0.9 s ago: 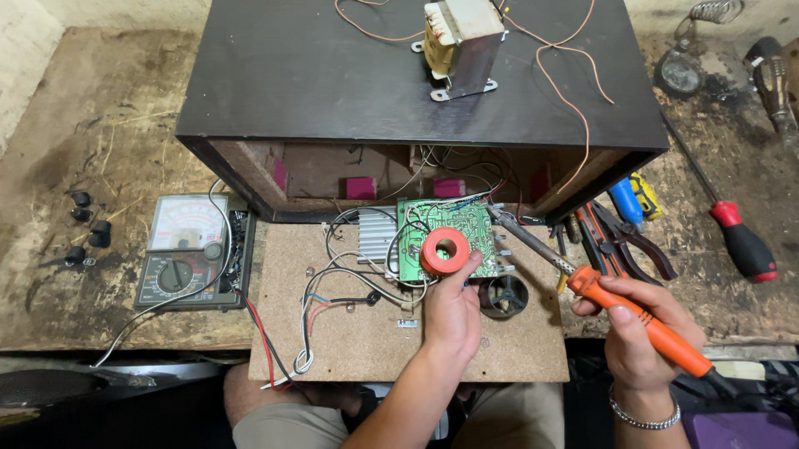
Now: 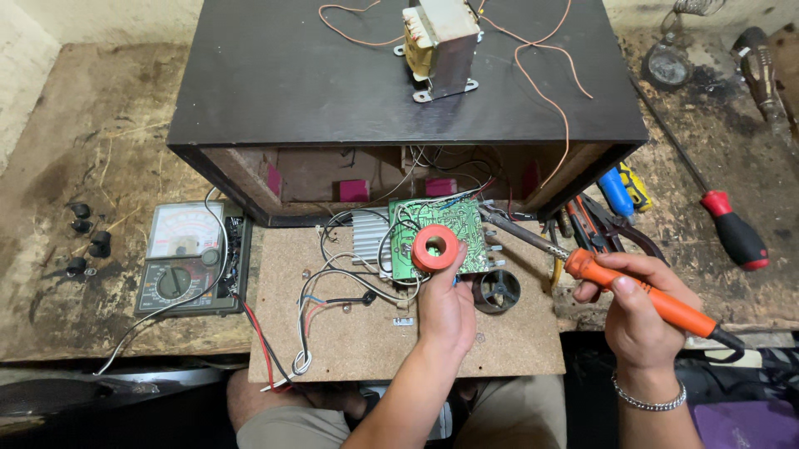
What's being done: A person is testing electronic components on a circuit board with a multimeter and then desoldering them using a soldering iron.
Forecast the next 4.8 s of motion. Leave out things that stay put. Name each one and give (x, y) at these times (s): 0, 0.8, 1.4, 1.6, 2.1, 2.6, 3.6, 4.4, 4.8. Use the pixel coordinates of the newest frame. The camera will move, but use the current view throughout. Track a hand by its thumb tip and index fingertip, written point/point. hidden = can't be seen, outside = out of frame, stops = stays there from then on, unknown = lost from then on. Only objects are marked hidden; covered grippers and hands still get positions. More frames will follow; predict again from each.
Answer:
right hand: (619, 280)/(606, 258) (612, 285)/(602, 265) (619, 278)/(609, 258) (625, 274)/(610, 254) (618, 274)/(605, 254) (612, 276)/(604, 255) (594, 267)/(584, 251) (630, 264)/(608, 248) (633, 265)/(607, 248)

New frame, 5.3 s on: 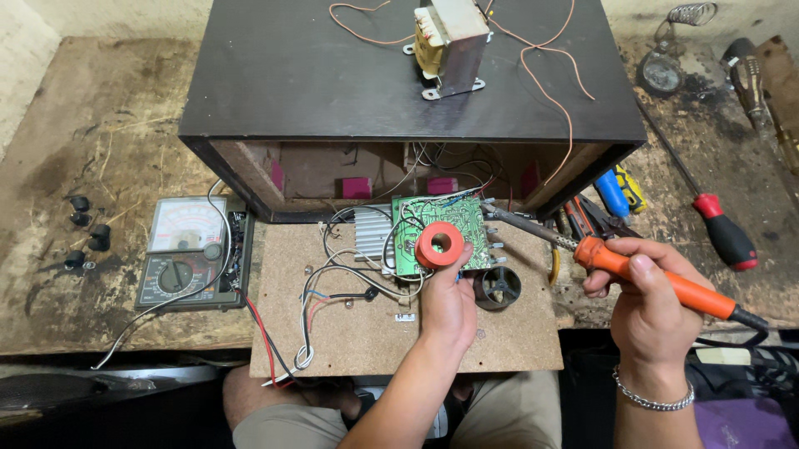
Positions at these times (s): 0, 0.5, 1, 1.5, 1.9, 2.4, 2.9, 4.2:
orange-handled soldering iron: (607, 262) (605, 264) (622, 274) (680, 331) (679, 285) (662, 283) stops
left hand: (470, 250)/(463, 241) (470, 249)/(462, 240) (470, 249)/(462, 240) (471, 250)/(463, 239) (469, 250)/(461, 240) (468, 249)/(462, 241) (469, 249)/(459, 238) (470, 304)/(443, 298)
right hand: (634, 262)/(612, 245) (631, 263)/(608, 247) (660, 285)/(639, 263) (730, 360)/(706, 332) (657, 302)/(682, 290) (633, 298)/(650, 286) stops

